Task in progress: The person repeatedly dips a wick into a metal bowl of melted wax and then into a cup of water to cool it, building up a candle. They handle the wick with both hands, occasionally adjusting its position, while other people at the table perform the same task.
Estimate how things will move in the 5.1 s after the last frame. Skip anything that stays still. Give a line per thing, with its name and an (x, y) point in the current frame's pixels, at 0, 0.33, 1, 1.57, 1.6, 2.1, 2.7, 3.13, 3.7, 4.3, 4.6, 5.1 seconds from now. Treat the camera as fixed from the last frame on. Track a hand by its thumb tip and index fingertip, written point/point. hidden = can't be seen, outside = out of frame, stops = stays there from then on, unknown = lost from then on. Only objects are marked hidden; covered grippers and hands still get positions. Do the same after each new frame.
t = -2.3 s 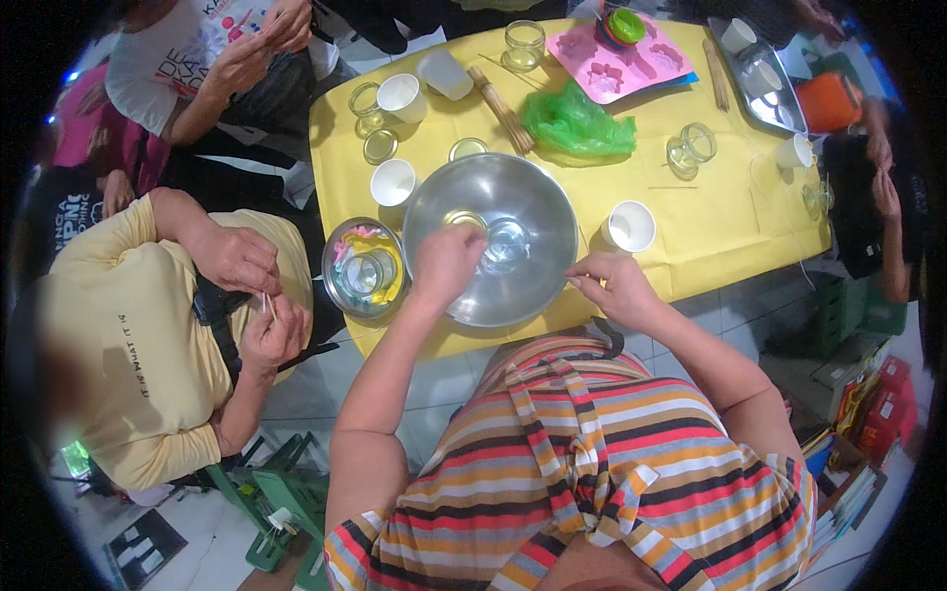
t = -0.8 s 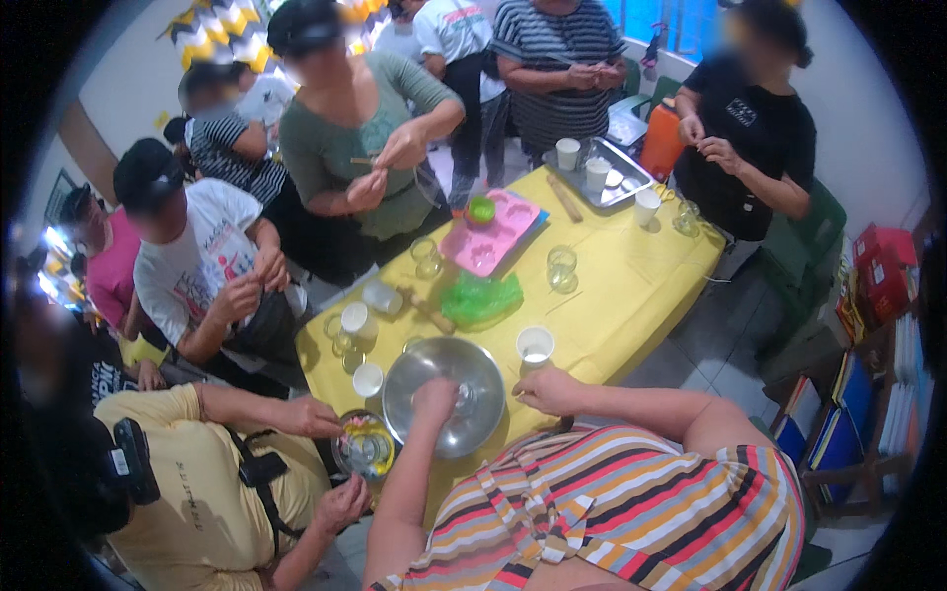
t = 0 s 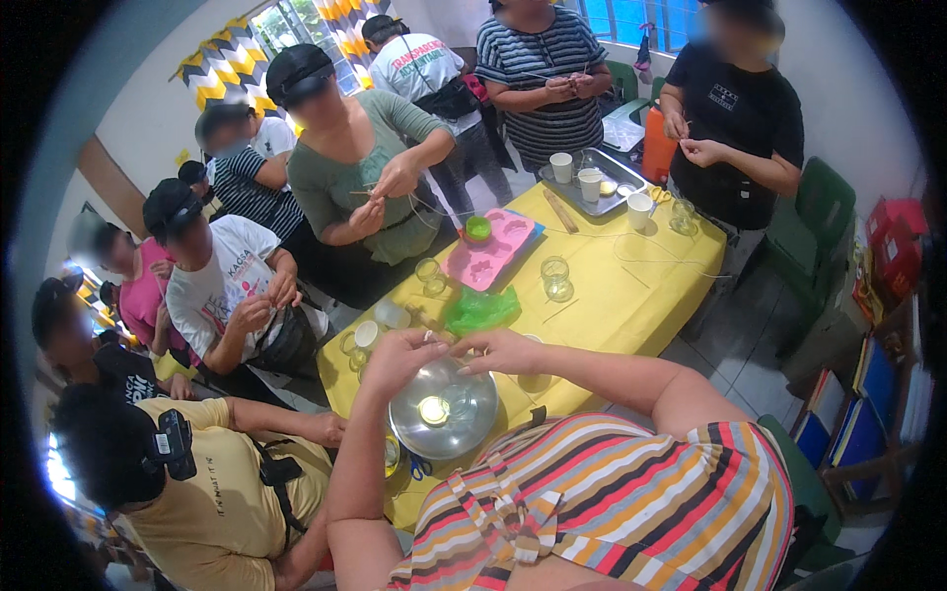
white candle wick: hidden hidden (469, 303) (487, 294) (486, 295) (485, 309) (490, 327) (489, 335) (492, 345) (487, 345) (486, 339) (485, 335)
small metal wick tab: (440, 338) (465, 320) (460, 328) (456, 336) (455, 337) (449, 339) (455, 349) hidden hidden (447, 353) stops
thin short wooden stick: hidden hidden hidden hidden hidden hidden (528, 310) (532, 330) (527, 349) (525, 344) (525, 339) (526, 329)
left hand: (445, 349)/(445, 348) (469, 329)/(470, 326) (462, 339)/(461, 333) (468, 347)/(446, 333) (468, 347)/(445, 333) (450, 345)/(438, 335) (457, 350)/(446, 339) (449, 353)/(437, 335) (448, 355)/(433, 335) (446, 358)/(438, 345) stops
right hand: (466, 371)/(456, 357) (474, 350)/(472, 343) (468, 280)/(469, 283) (455, 321)/(451, 314) (455, 322)/(451, 315) (454, 329)/(448, 329) (461, 350)/(458, 342) (462, 348)/(456, 342) (459, 353)/(451, 345) (458, 355)/(450, 347) (459, 352)/(449, 342) (460, 348)/(454, 337)

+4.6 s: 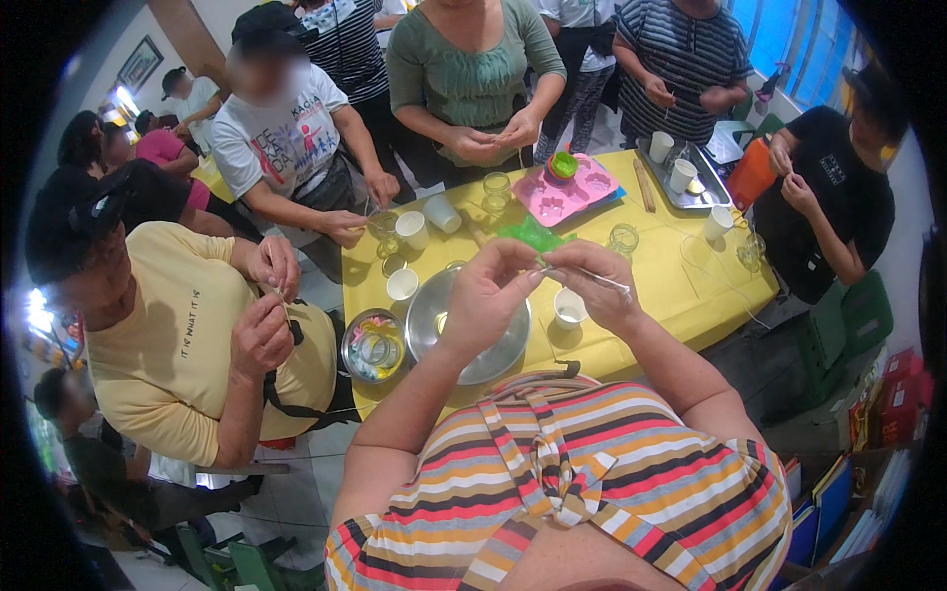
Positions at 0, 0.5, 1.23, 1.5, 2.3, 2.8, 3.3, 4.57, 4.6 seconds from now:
thin short wooden stick: (629, 293) (632, 282) (629, 279) (625, 283) (627, 273) (623, 278) (617, 278) (611, 285) (610, 284)

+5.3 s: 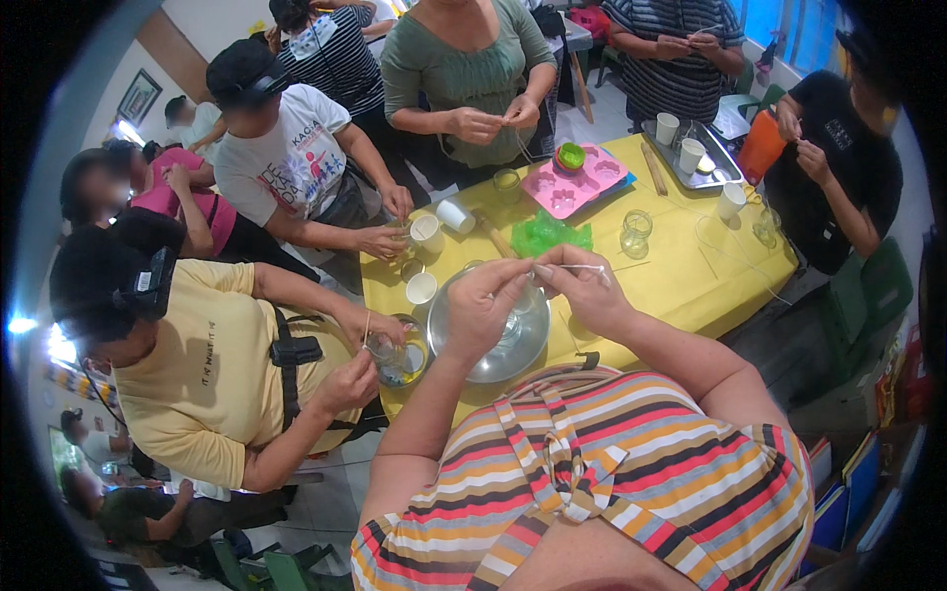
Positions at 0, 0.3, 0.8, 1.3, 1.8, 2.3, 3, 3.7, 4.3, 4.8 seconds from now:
white candle wick: (571, 266) (572, 265) (571, 266) (572, 266) (574, 267) (569, 261) (554, 272) (546, 284) (550, 300) (545, 294)
small metal wick tab: hidden (531, 272) hidden hidden hidden (525, 269) (513, 273) (512, 291) (512, 308) (513, 303)
thin short wooden stick: (604, 273) (604, 274) (602, 274) (605, 272) (606, 271) (604, 263) (580, 278) (569, 285) (570, 302) (571, 293)
left hand: (522, 280)/(527, 264) (517, 280)/(523, 265) (523, 275)/(523, 261) (522, 273)/(523, 263) (530, 276)/(530, 263) (513, 272)/(517, 257) (511, 283)/(507, 277) (498, 288)/(490, 282) (503, 308)/(500, 302) (503, 301)/(504, 297)
right hand: (542, 266)/(534, 269) (542, 267)/(534, 268) (539, 266)/(531, 268) (539, 268)/(530, 272) (542, 270)/(532, 271) (539, 263)/(531, 264) (527, 274)/(517, 275) (519, 285)/(503, 282) (525, 310)/(519, 307) (526, 312)/(519, 301)

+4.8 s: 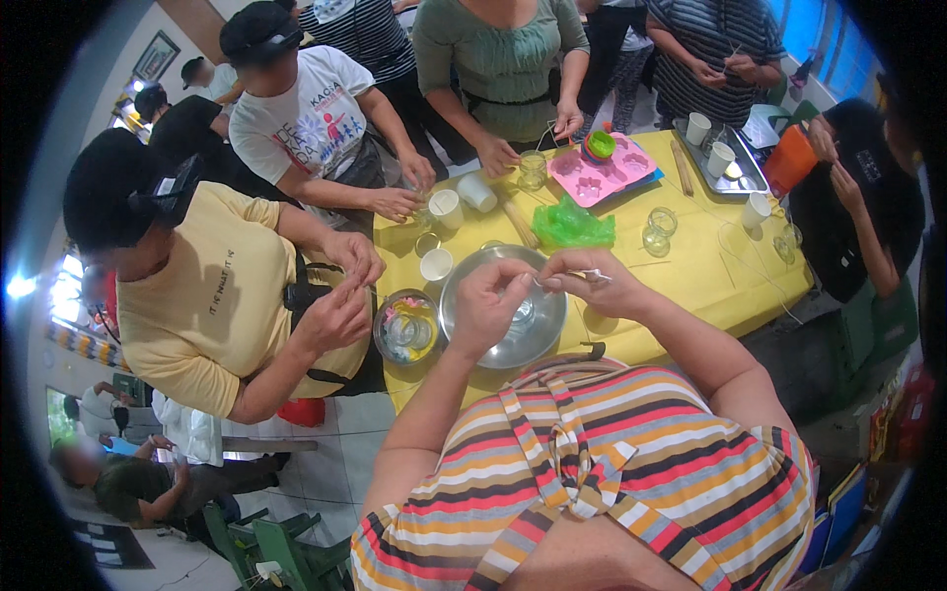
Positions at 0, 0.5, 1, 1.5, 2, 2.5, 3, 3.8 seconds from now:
white candle wick: (571, 273) (565, 276) (566, 278) (562, 269) (572, 250) (573, 245) (551, 269) (527, 269)
small metal wick tab: (536, 279) (530, 274) (525, 270) (527, 273) (534, 256) (533, 257) hidden hidden
thin short wooden stick: (598, 275) (585, 292) (587, 296) (592, 278) (609, 256) (613, 250) (576, 276) hidden
left hand: (525, 276)/(527, 272) (520, 263)/(520, 266) (522, 267)/(524, 270) (519, 272)/(525, 273) (521, 273)/(532, 258) (523, 260)/(532, 259) (513, 270)/(515, 275) (510, 278)/(508, 280)
right hand: (549, 290)/(543, 278) (540, 277)/(535, 262) (543, 278)/(538, 266) (540, 278)/(538, 268) (544, 260)/(545, 253) (546, 261)/(543, 251) (534, 274)/(531, 264) (539, 262)/(539, 259)

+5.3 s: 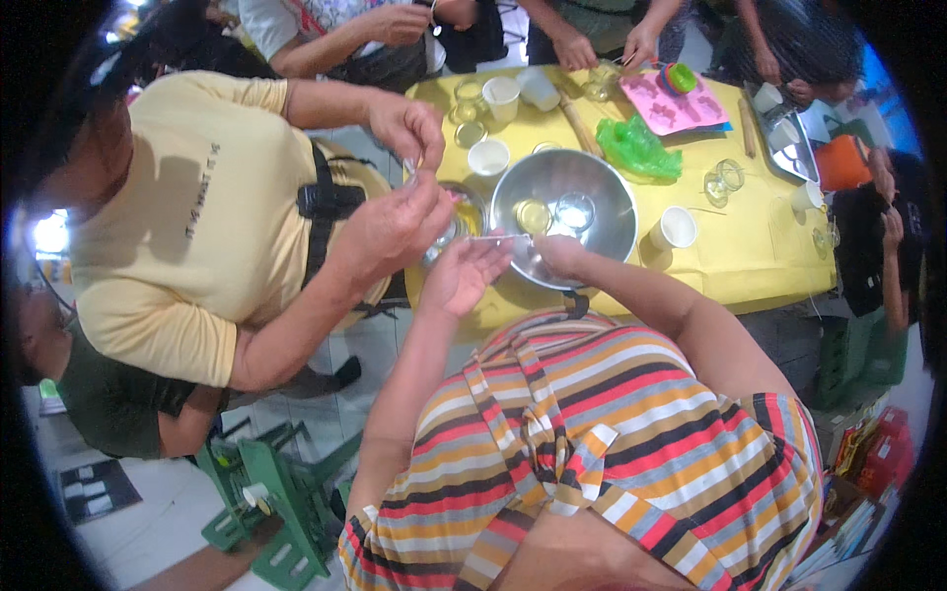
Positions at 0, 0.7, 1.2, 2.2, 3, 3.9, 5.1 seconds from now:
white candle wick: (499, 238) (593, 215) (623, 205) (615, 210) (626, 224) (626, 220) (625, 242)
thin short wooden stick: (530, 241) (614, 231) (655, 198) (640, 189) (642, 191) (646, 193) (633, 237)
left hand: (468, 238)/(486, 233) (559, 206)/(570, 207) (588, 212)/(586, 217) (591, 223)/(584, 222) (605, 252)/(607, 244) (596, 256)/(597, 248) (613, 247)/(617, 242)
right hand: (546, 262)/(542, 251) (630, 232)/(610, 223) (655, 204)/(656, 206) (639, 204)/(648, 208) (642, 205)/(648, 209) (645, 213)/(644, 213) (640, 249)/(642, 248)

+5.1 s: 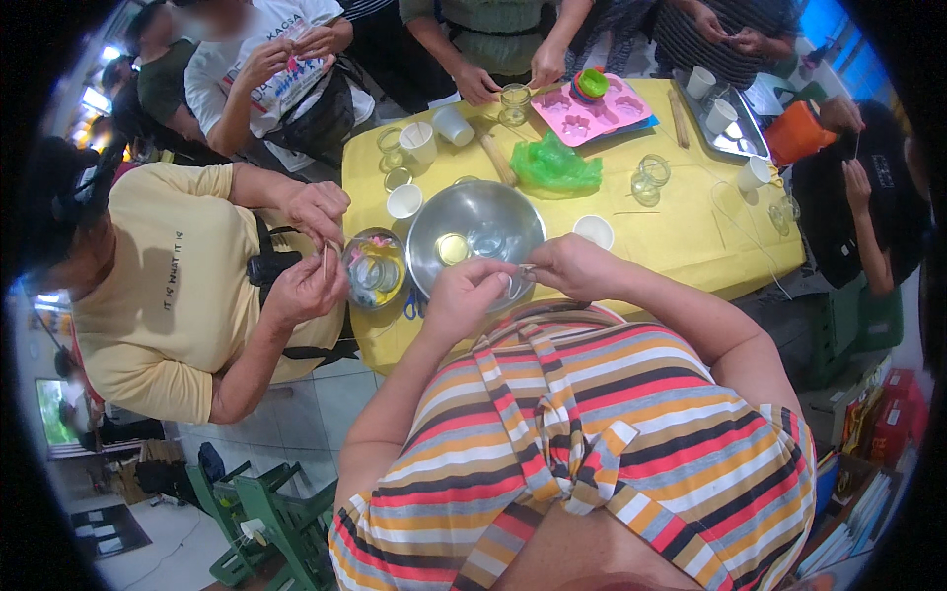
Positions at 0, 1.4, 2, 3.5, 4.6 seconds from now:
white candle wick: (516, 272) (507, 277) (509, 285) (503, 274) (496, 251)
thin short wooden stick: (525, 266) hidden hidden (505, 267) (501, 237)
left hand: (503, 279)/(511, 272) (500, 279)/(507, 275) (501, 277)/(510, 273) (505, 271)/(510, 266) (494, 258)/(493, 245)
right hand: (530, 277)/(538, 274) (550, 269)/(528, 262) (555, 272)/(531, 264) (532, 275)/(527, 264) (526, 264)/(514, 243)

